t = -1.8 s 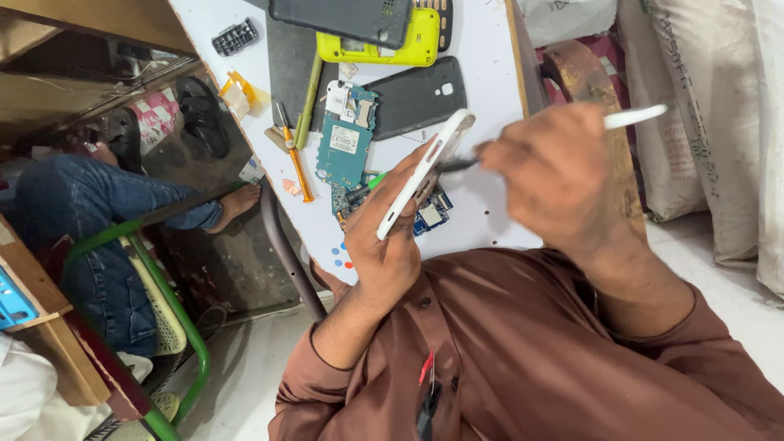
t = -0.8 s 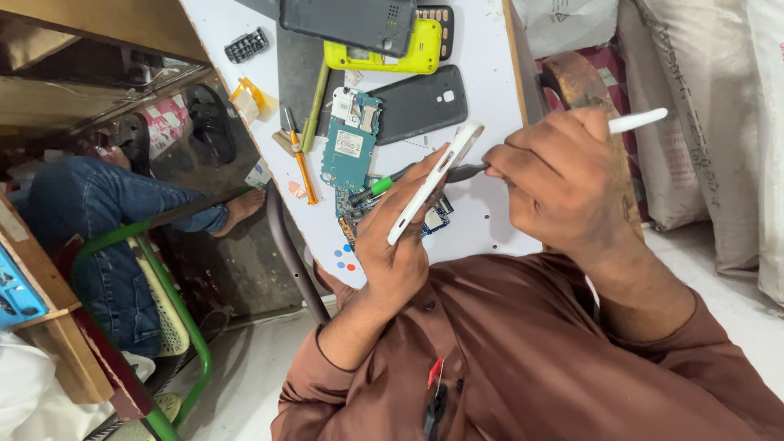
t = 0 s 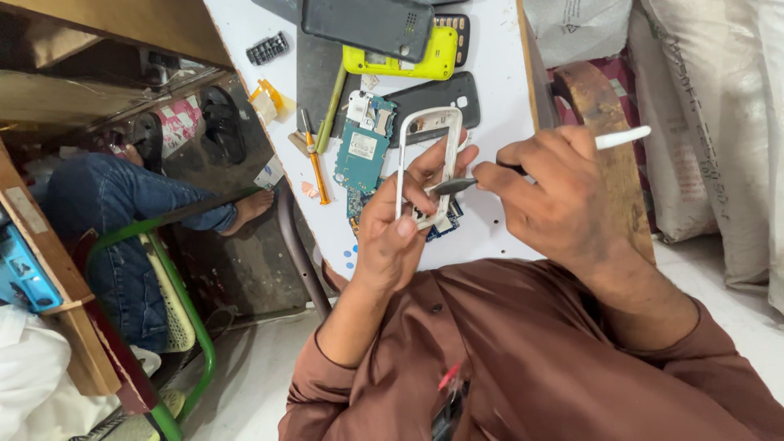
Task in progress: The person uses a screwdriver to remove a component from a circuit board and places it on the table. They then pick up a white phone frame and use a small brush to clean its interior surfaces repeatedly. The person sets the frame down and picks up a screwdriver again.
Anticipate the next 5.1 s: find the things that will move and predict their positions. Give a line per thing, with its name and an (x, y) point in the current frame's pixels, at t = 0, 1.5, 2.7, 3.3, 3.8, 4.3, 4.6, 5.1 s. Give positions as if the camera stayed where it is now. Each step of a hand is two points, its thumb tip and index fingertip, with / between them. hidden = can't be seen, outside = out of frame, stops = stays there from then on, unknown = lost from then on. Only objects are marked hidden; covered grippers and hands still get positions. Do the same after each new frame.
white phone frame: (429, 168) (368, 221) (396, 216) (450, 206) (423, 184) (415, 193) (424, 195) (429, 200)
black and white toothbrush: (539, 160) (489, 208) (502, 197) (545, 182) (545, 152) (529, 182) (534, 180) (592, 131)
left hand: (415, 212)/(430, 213) (357, 290)/(366, 195) (397, 279)/(397, 182) (418, 277)/(454, 169) (397, 213)/(421, 140) (407, 218)/(421, 163) (413, 223)/(427, 167) (425, 225)/(436, 167)
right hand: (503, 172)/(484, 172) (464, 219)/(451, 217) (472, 215)/(467, 177) (495, 175)/(500, 153) (510, 172)/(511, 109) (483, 196)/(461, 192) (481, 198)/(461, 192) (498, 166)/(485, 166)

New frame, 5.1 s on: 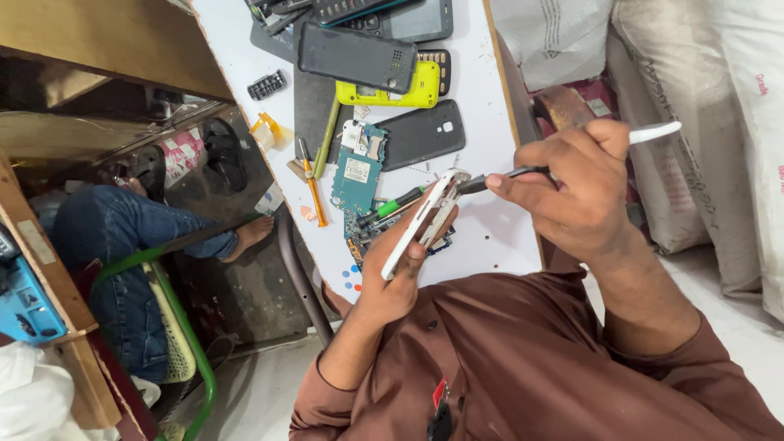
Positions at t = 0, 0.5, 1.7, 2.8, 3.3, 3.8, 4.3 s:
white phone frame: (424, 224) (434, 224) (405, 199) (360, 213) (360, 217) (360, 214) (400, 224)
black and white toothbrush: (568, 158) (521, 194) (508, 197) (487, 222) (479, 235) (477, 240) (489, 238)
left hand: (421, 247)/(430, 193) (428, 247)/(436, 197) (374, 221)/(398, 168) (335, 257)/(345, 162) (347, 264)/(333, 169) (314, 224)/(311, 149) (357, 231)/(371, 176)
right hand: (486, 191)/(474, 191) (465, 234)/(454, 233) (451, 224)/(431, 227) (440, 241)/(425, 235) (455, 240)/(424, 235) (457, 246)/(447, 242) (457, 248)/(465, 238)

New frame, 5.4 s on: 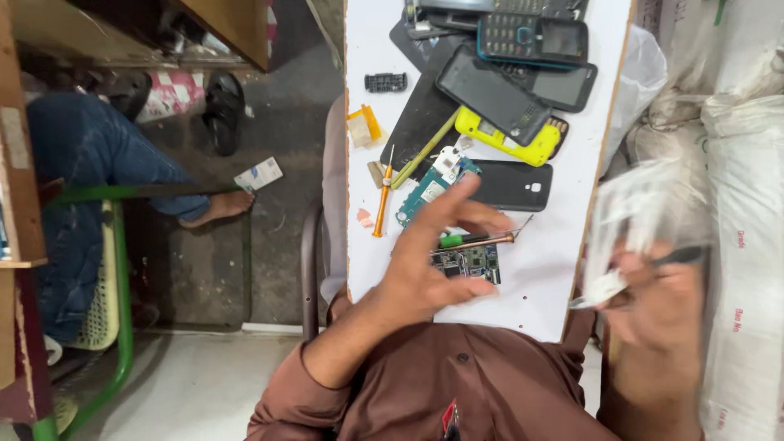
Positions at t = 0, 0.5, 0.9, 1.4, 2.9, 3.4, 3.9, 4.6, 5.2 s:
white phone frame: (625, 233) (669, 205) (611, 185) (604, 176) (613, 252) (601, 236) (586, 234) (587, 225) (573, 224)
black and white toothbrush: (637, 277) (654, 253) (617, 230) (613, 220) (616, 293) (616, 276) (606, 266) (602, 256) (598, 255)
left hand: (491, 291)/(463, 188) (377, 231)/(381, 211) (365, 226)/(375, 218) (360, 220)/(369, 215) (362, 223)/(376, 216) (369, 223)/(381, 218) (371, 216)/(383, 211) (365, 204)/(376, 192) (359, 206)/(368, 198)
right hand: (628, 254)/(621, 255) (674, 207)/(634, 219) (606, 192)/(584, 210) (602, 179)/(577, 195) (608, 251)/(583, 264) (599, 246)/(591, 250) (595, 241)/(589, 241) (584, 225)/(578, 220) (577, 230)/(578, 242)

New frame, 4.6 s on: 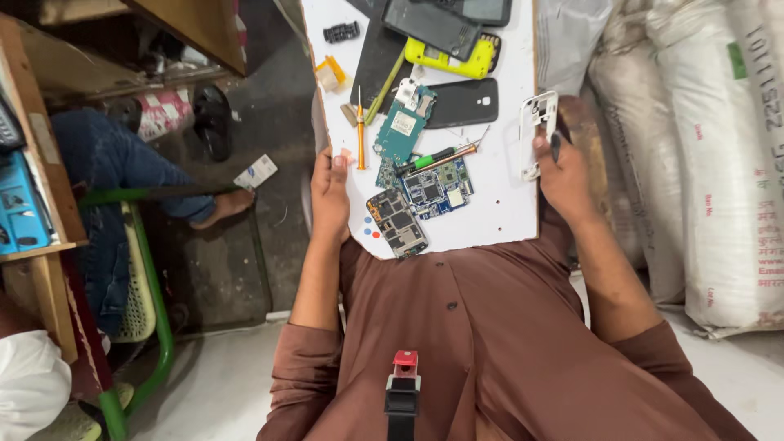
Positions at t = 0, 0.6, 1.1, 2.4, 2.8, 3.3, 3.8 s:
white phone frame: (538, 135) (528, 141) (520, 136) (539, 113) (519, 102) (548, 117) (695, 85)
black and white toothbrush: (556, 159) (554, 163) (548, 156) (561, 146) (545, 132) (575, 153) (668, 148)
left hand: (339, 157)/(347, 147) (333, 160)/(341, 154) (333, 157)/(334, 149) (340, 280)/(341, 284) (338, 237)/(337, 238) (356, 225)/(331, 241) (323, 202)/(323, 221)
right hand: (534, 132)/(532, 136) (531, 143)/(537, 158) (529, 137)/(534, 153) (541, 117)/(542, 140) (520, 112)/(522, 97) (554, 117)/(538, 133) (672, 70)/(645, 80)

